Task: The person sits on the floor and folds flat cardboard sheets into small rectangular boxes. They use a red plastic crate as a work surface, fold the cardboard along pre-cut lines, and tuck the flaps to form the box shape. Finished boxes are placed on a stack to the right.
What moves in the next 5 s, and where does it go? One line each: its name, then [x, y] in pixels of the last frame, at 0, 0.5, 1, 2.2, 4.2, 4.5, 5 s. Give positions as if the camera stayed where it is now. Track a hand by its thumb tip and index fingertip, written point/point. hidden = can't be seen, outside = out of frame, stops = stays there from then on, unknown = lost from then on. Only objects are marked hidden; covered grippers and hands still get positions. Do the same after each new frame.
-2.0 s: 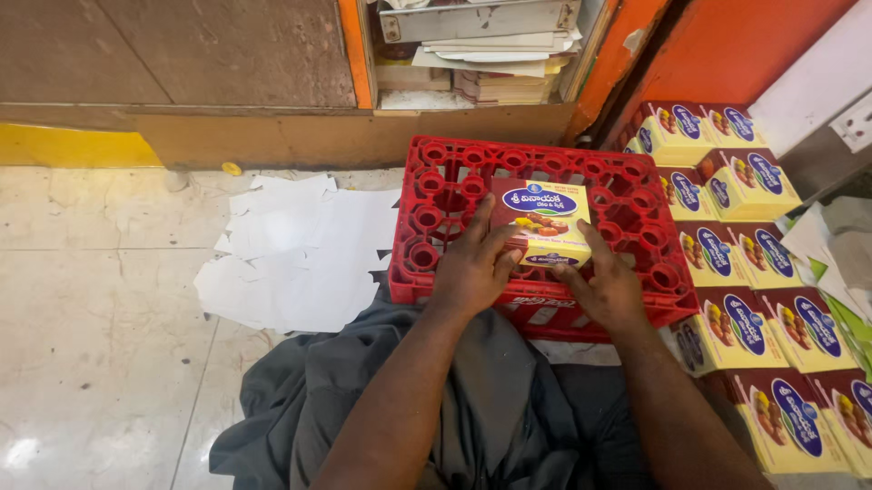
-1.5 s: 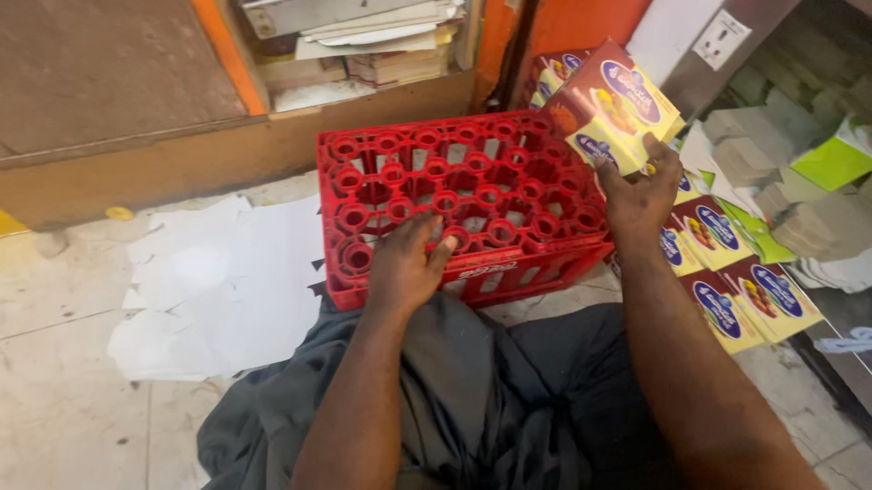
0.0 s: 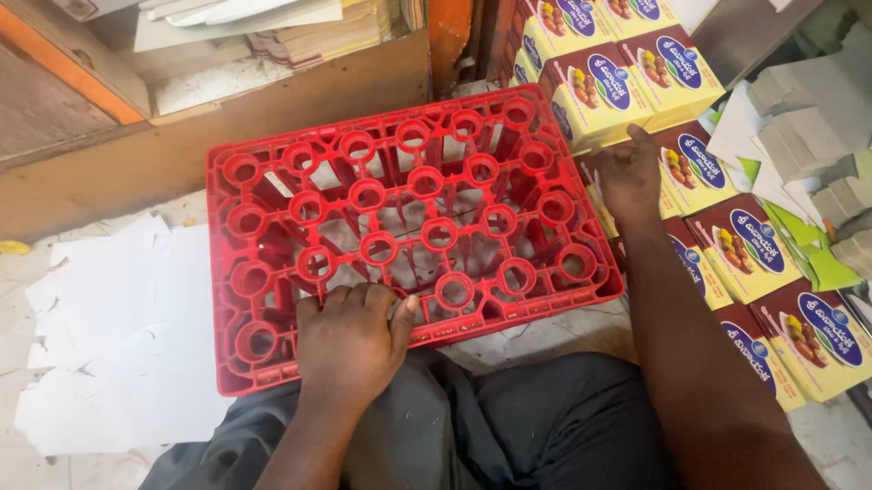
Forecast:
white die-cut cardboard sheet: [143, 333] [143, 333] [185, 311] [273, 217] [259, 270] [259, 270] [374, 242]
left hand: [411, 301]/[383, 302] [383, 309]/[374, 297] [231, 359]/[193, 347] [277, 318]/[266, 276] [119, 435]/[66, 288] [138, 417]/[80, 271] [335, 281]/[272, 217]
right hand: [598, 153]/[629, 128] [383, 304]/[383, 263] [373, 335]/[372, 283] [370, 358]/[373, 335] [509, 452]/[533, 362] [500, 489]/[528, 376] [370, 315]/[390, 236]

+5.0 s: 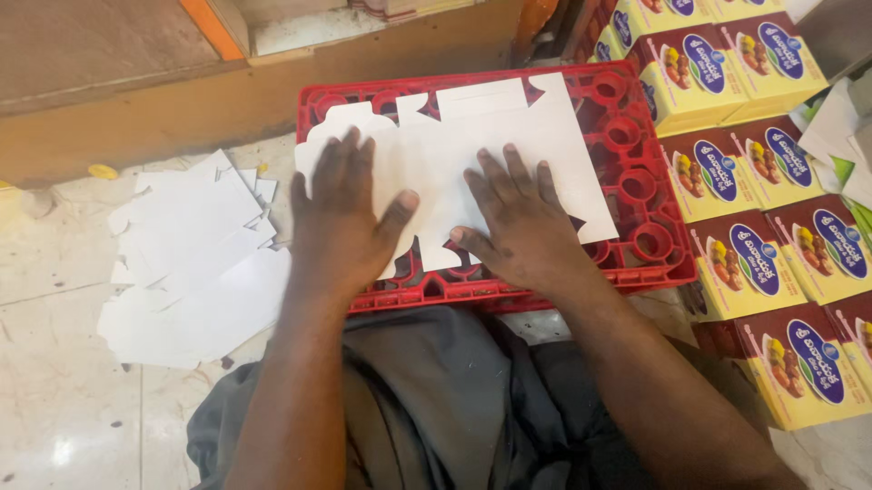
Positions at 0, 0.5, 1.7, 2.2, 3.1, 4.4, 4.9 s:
white die-cut cardboard sheet: [456, 170] [457, 174] [455, 175] [471, 166] [459, 181] [496, 180] [491, 192]
left hand: [422, 197]/[372, 138] [387, 207]/[351, 166] [406, 247]/[379, 209] [400, 236]/[355, 196] [421, 291]/[400, 235] [429, 212]/[416, 200] [394, 214]/[365, 174]
right hand: [447, 234]/[468, 169] [484, 219]/[496, 169] [442, 271]/[458, 216] [473, 273]/[489, 220] [491, 236]/[527, 234] [436, 288]/[439, 219] [432, 290]/[439, 223]

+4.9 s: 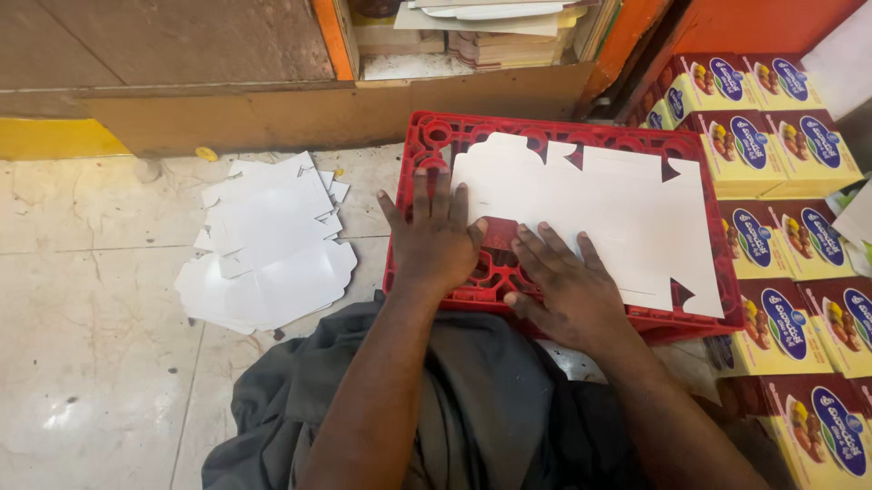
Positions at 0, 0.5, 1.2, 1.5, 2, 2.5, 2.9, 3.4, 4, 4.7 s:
left hand: [480, 224]/[457, 185] [506, 238]/[496, 196] [527, 233]/[524, 229] [597, 278]/[604, 271] [604, 286]/[605, 269] [592, 283]/[599, 265] [596, 283]/[597, 271] [598, 284]/[589, 273] [590, 280]/[576, 279] [514, 263]/[509, 248]
right hand: [507, 298]/[521, 239] [506, 302]/[517, 239] [534, 286]/[545, 246] [623, 286]/[660, 268] [623, 293]/[657, 276] [612, 290]/[644, 279] [614, 292]/[646, 280] [606, 280]/[627, 282] [607, 291]/[635, 281] [537, 302]/[553, 254]

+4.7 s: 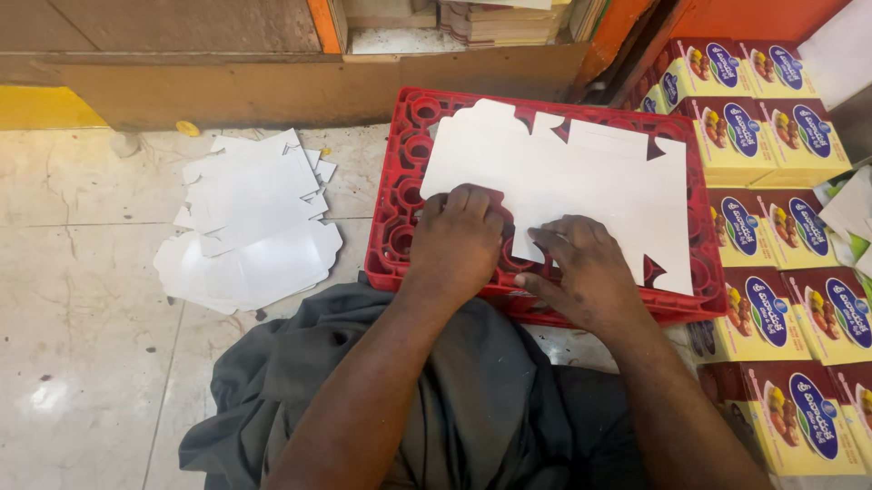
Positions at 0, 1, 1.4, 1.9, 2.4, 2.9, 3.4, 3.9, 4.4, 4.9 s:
left hand: [497, 242]/[492, 226] [468, 242]/[453, 203] [490, 245]/[450, 188] [525, 274]/[497, 213] [529, 273]/[498, 220] [528, 279]/[499, 222] [534, 282]/[501, 234] [516, 260]/[497, 230] [456, 245]/[448, 222] [527, 275]/[516, 225]
right hand: [520, 282]/[537, 233] [522, 271]/[537, 236] [524, 268]/[537, 233] [532, 265]/[537, 226] [548, 224]/[562, 203] [543, 252]/[539, 232] [530, 251]/[536, 237] [516, 292]/[527, 231] [535, 291]/[543, 234] [527, 285]/[538, 230]

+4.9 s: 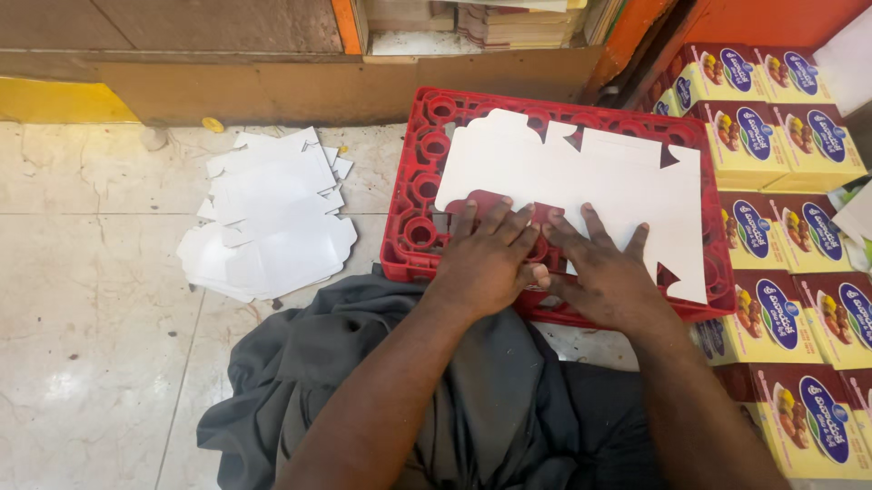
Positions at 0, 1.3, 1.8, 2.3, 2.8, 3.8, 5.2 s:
white die-cut cardboard sheet: [570, 191] [557, 189] [556, 181] [557, 182] [554, 182] [544, 178] [509, 173]
left hand: [543, 271]/[533, 224] [563, 316]/[558, 233] [561, 288]/[556, 231] [560, 290]/[552, 231] [559, 285]/[546, 232] [541, 283]/[535, 228] [569, 283]/[549, 224]
right hand: [542, 282]/[554, 229] [589, 286]/[587, 238] [607, 242]/[620, 220] [578, 238]/[584, 229] [565, 278]/[574, 233] [551, 284]/[562, 227] [622, 243]/[626, 230]

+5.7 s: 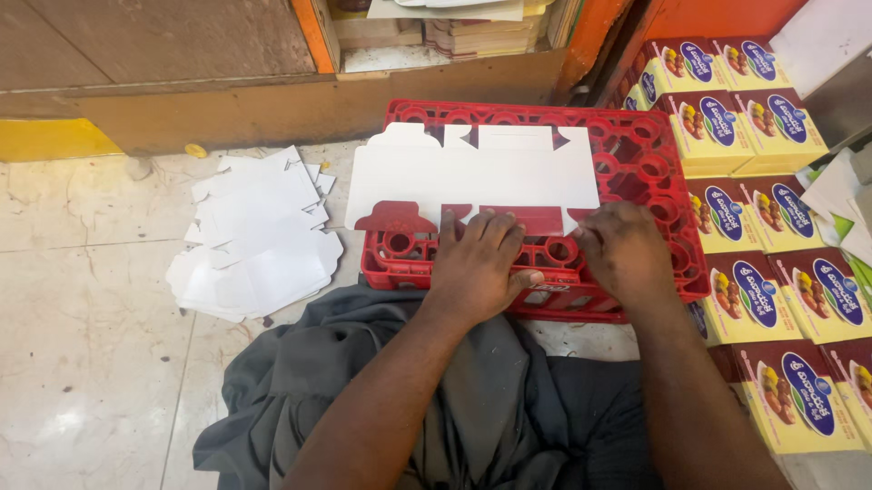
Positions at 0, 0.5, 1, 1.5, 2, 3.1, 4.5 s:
white die-cut cardboard sheet: [474, 180] [457, 177] [442, 183] [441, 190] [456, 178] [516, 195] [511, 191]
left hand: [540, 279]/[515, 226] [521, 246]/[494, 217] [515, 257]/[521, 239] [517, 258]/[509, 256] [537, 255]/[514, 247] [454, 234]/[457, 214] [435, 213]/[428, 185]
right hand: [580, 233]/[584, 225] [567, 255]/[567, 228] [556, 242]/[559, 241] [526, 259]/[550, 253] [546, 248]/[575, 245] [624, 247]/[639, 214] [606, 258]/[629, 229]

